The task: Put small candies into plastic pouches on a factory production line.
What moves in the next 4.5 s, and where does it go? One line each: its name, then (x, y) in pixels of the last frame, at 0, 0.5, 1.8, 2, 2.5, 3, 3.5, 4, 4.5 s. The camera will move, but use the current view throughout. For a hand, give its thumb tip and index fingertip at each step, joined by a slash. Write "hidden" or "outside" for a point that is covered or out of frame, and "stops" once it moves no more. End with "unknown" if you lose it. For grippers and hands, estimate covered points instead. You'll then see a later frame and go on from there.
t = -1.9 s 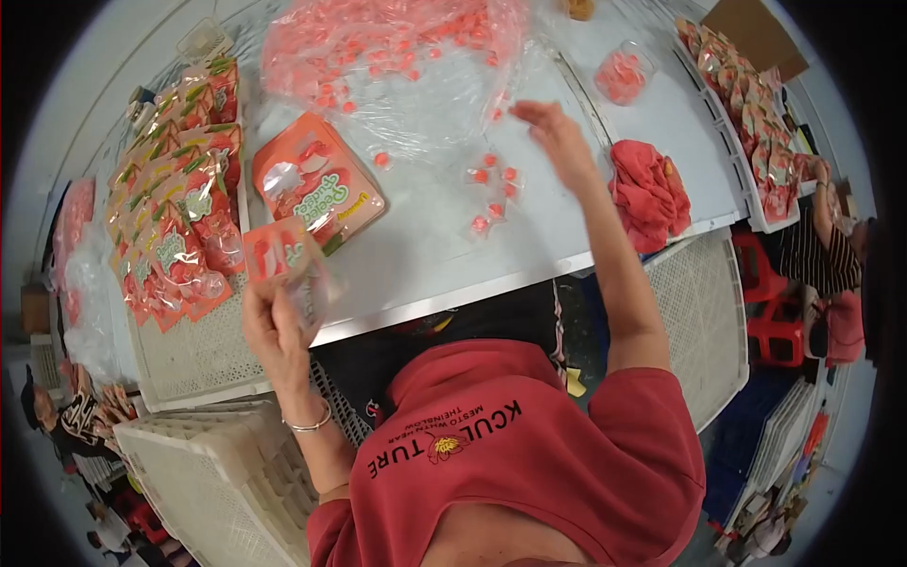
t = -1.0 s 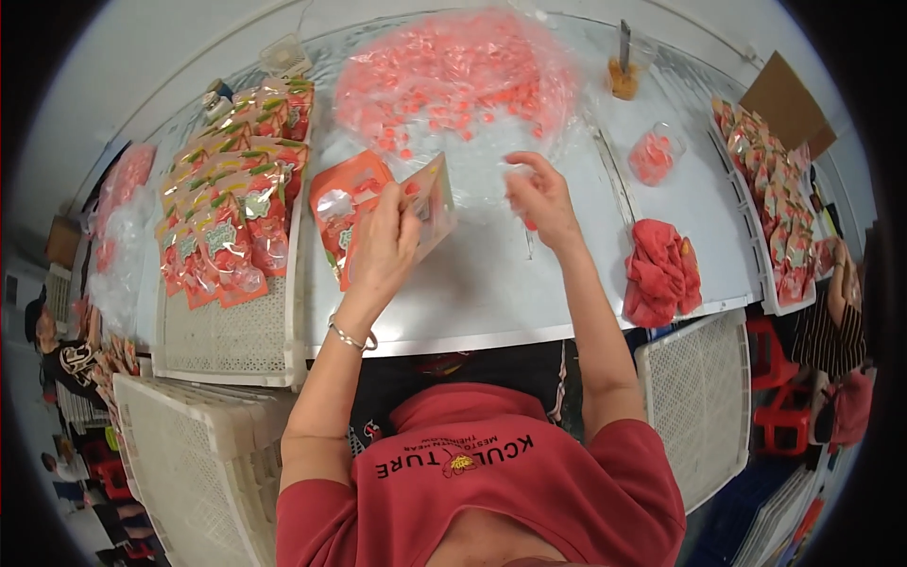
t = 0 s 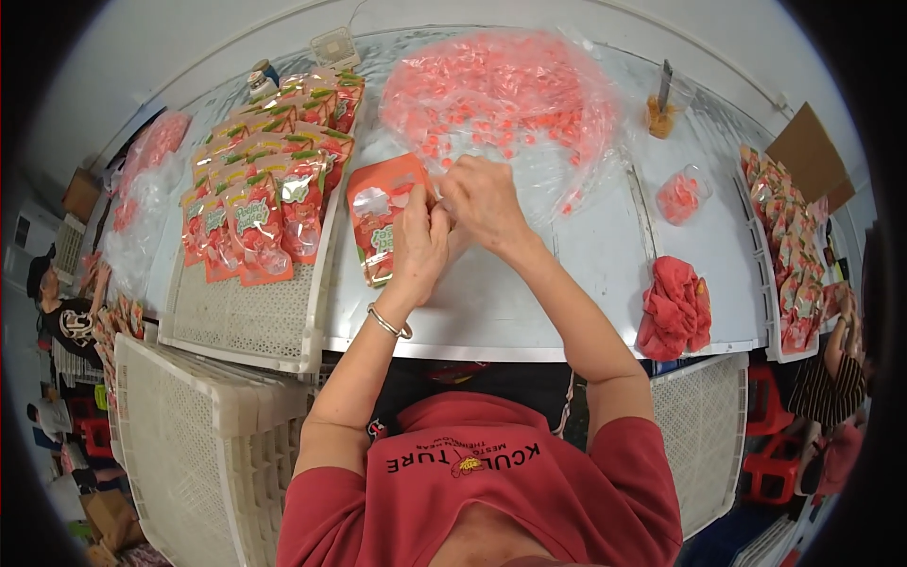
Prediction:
red printed candy pouch: (451, 234) (431, 221) (355, 231) (357, 226) (344, 229) (327, 250) (358, 272) (342, 299) (363, 298)
large clear plastic bag of pink candies: (499, 108) (499, 108) (495, 128) (497, 131) (498, 123) (493, 122) (519, 128) stops
handful of wrapped pink candies: hidden hidden hidden hidden hidden hidden (526, 226) (573, 283) (573, 283)
left hand: (442, 204)/(435, 205) (396, 203)/(389, 214) (289, 210)/(284, 205) (293, 203)/(289, 213) (284, 212)/(281, 217) (275, 238)/(278, 252) (318, 257)/(311, 277) (292, 289)/(289, 309) (315, 283)/(320, 289)
right hand: (445, 175)/(446, 181) (440, 266)/(435, 237) (552, 84)/(557, 70) (554, 77)/(560, 69) (464, 60)/(467, 55) (509, 95)/(513, 83) (495, 246)/(505, 218) (665, 249)/(654, 237) (538, 243)/(532, 234)

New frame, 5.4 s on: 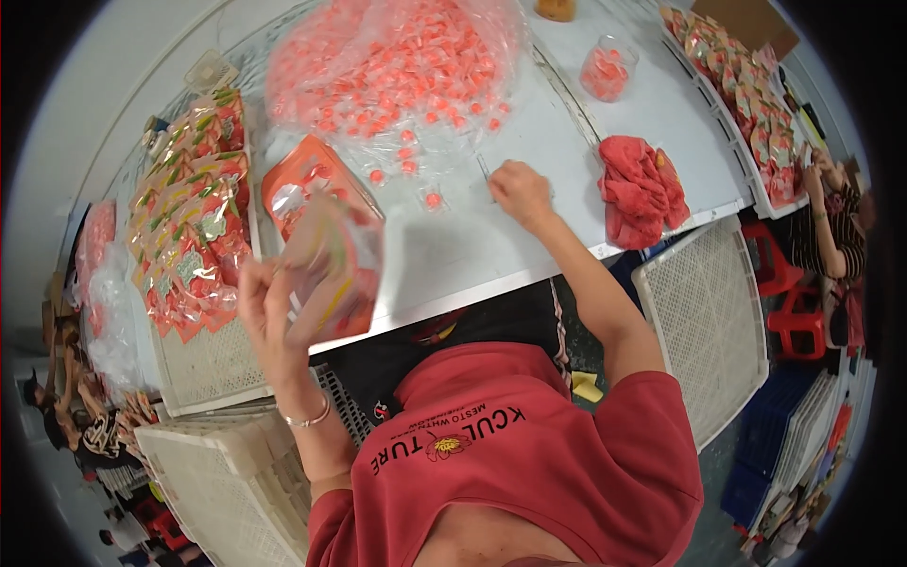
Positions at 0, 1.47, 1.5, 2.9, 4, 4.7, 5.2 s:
red printed candy pouch: (335, 269) (268, 224) (275, 224) (277, 281) (281, 302) (317, 229) (394, 162)
handful of wrapped pink candies: hidden hidden hidden hidden (463, 204) (459, 173) hidden
left hand: (291, 270)/(283, 287) (220, 217)/(227, 231) (225, 219)/(232, 234) (225, 288)/(226, 305) (225, 307)/(229, 323) (270, 223)/(269, 245) (374, 154)/(363, 155)
right hand: (494, 184)/(493, 172) (380, 114)/(386, 115) (387, 126)/(393, 122) (467, 74)/(471, 72) (506, 137)/(501, 139) (443, 178)/(450, 186) (415, 142)/(403, 140)

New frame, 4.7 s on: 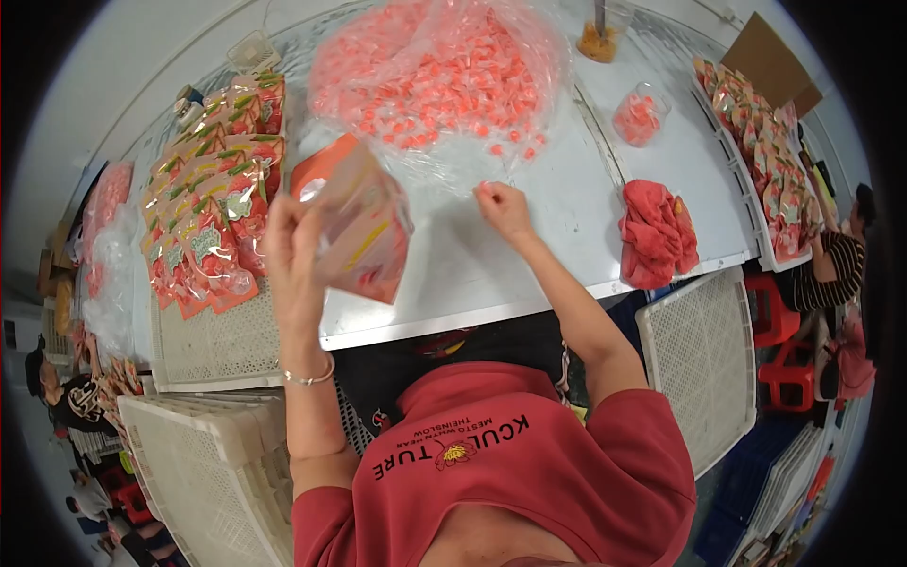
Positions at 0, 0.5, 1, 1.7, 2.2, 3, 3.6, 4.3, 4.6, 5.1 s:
red printed candy pouch: (360, 224) (440, 175) (417, 168) (367, 245) (380, 186) (381, 228) (299, 310) (315, 303) (335, 296) (359, 290)
left hand: (313, 209)/(308, 232) (422, 161)/(413, 161) (410, 162)/(397, 165) (380, 156)/(373, 167) (399, 151)/(391, 163) (368, 192)/(369, 204) (359, 184)/(382, 166) (387, 229)/(385, 208) (389, 223)/(390, 211) (386, 225)/(384, 215)
right hand: (474, 197)/(479, 206) (462, 157)/(450, 153) (459, 157)/(463, 137) (383, 126)/(385, 114) (420, 106)/(421, 106) (414, 238)/(399, 215) (438, 262)/(429, 234) (421, 203)/(424, 191) (430, 208)/(435, 200) (430, 223)/(429, 213)

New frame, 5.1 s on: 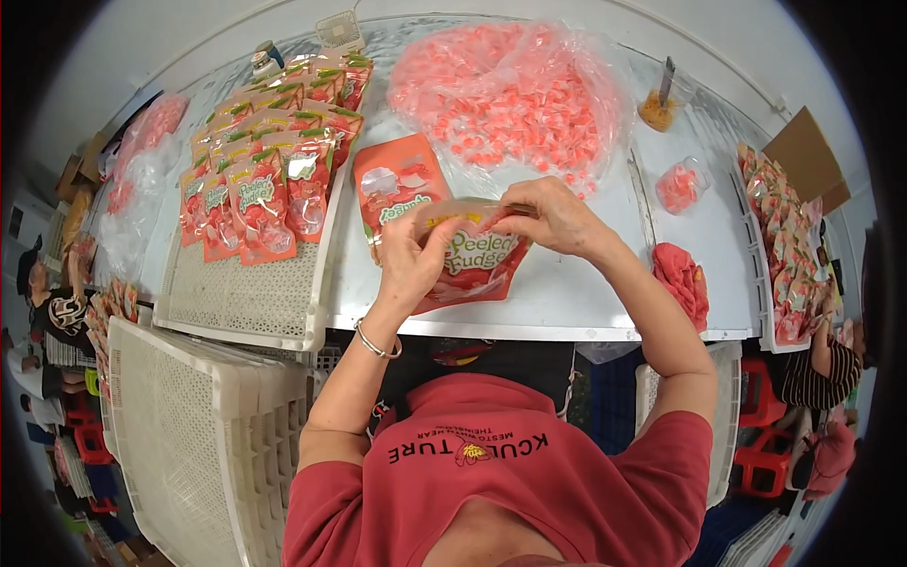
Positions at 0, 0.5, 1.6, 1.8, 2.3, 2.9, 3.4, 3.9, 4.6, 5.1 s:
red printed candy pouch: (475, 252) (502, 276) (451, 298) (369, 287) (206, 225) (226, 215) (241, 221) stops
red printed candy pouch: (397, 184) (397, 184) (397, 184) (397, 184) (397, 184) (397, 184) (397, 184) (415, 190) (389, 220) (419, 221)
handful of wrapped pink candies: hidden hidden hidden hidden hidden (563, 166) (520, 214) (550, 236) (550, 236) (542, 233)
left hand: (459, 220)/(457, 212) (475, 239)/(471, 233) (462, 243)/(461, 241) (405, 233)/(404, 228) (280, 231)/(213, 235) (280, 224)/(229, 215) (402, 246)/(406, 238) (419, 229)/(402, 238) (411, 222)/(401, 232) (408, 223)/(397, 234)
right hand: (497, 230)/(497, 221) (521, 238)/(520, 228) (506, 239)/(505, 235) (476, 217)/(470, 212) (225, 197)/(221, 184) (537, 166)/(562, 149) (510, 229)/(516, 208) (436, 231)/(433, 218) (425, 248)/(421, 244) (518, 236)/(523, 218)

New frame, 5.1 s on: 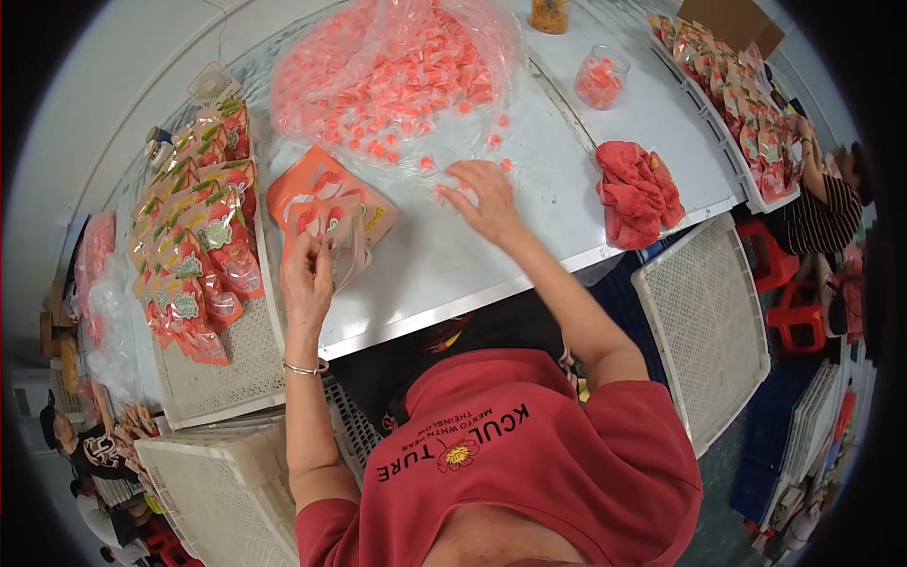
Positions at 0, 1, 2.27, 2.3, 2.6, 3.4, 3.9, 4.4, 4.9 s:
red printed candy pouch: (333, 238) (340, 262) (320, 262) (329, 257) (386, 204) (381, 158) (327, 191) (298, 274) (317, 287)
handful of wrapped pink candies: (465, 190) (467, 216) (455, 219) (457, 216) (412, 140) hidden hidden hidden hidden
left hand: (326, 244)/(321, 259) (319, 254)/(318, 270) (300, 259)/(301, 276) (310, 251)/(310, 267) (361, 199)/(357, 210) (354, 163)/(354, 162) (267, 194)/(271, 216) (248, 271)/(254, 291) (257, 282)/(264, 302)
right hand: (442, 204)/(439, 184) (384, 305)/(379, 293) (436, 233)/(437, 220) (438, 226)/(440, 216) (413, 110)/(403, 126) (382, 181)/(371, 182) (382, 103)/(378, 105) (424, 206)/(420, 181) (401, 170)/(402, 167)

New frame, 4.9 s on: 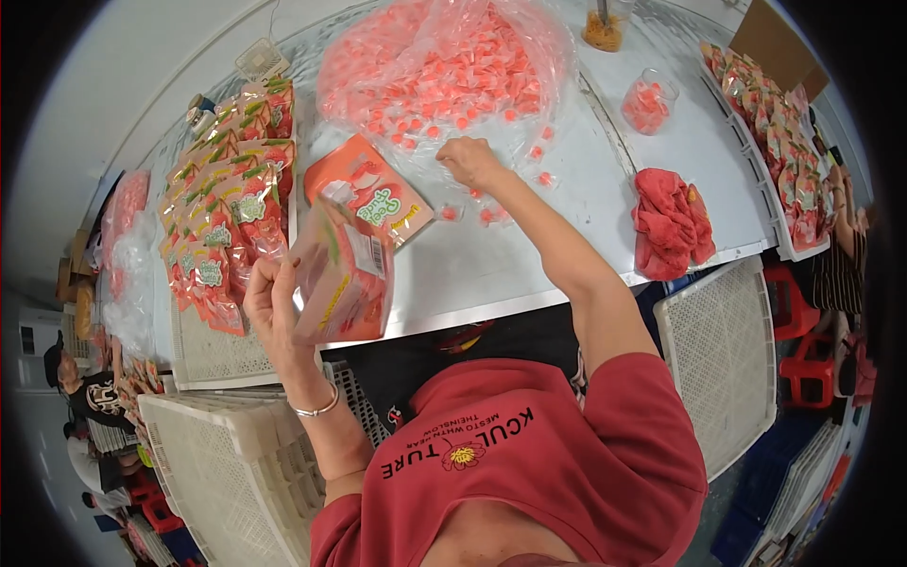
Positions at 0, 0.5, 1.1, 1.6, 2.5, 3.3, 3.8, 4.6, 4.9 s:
red printed candy pouch: (342, 276) (354, 273) (341, 281) (351, 278) (362, 241) (405, 209) (374, 224) (356, 260) (359, 267)
handful of wrapped pink candies: (479, 210) (486, 211) (512, 219) (512, 219) (518, 205) hidden hidden hidden hidden
handful of wrapped pink candies: hidden hidden hidden hidden hidden hidden (475, 105) (506, 208) (510, 205)
left hand: (282, 264)/(287, 284) (298, 256)/(303, 275) (283, 261)/(288, 282) (291, 257)/(296, 282) (326, 219)/(323, 242) (370, 176)/(371, 195) (322, 202)/(322, 229) (300, 239)/(305, 263) (298, 248)/(302, 270)
right hand: (439, 168)/(440, 165) (484, 194)/(477, 176) (576, 143)/(564, 138) (470, 249)/(464, 244) (500, 204)/(498, 195) (388, 210)/(401, 200) (465, 101)/(469, 102) (517, 158)/(514, 157) (523, 177)/(527, 166)

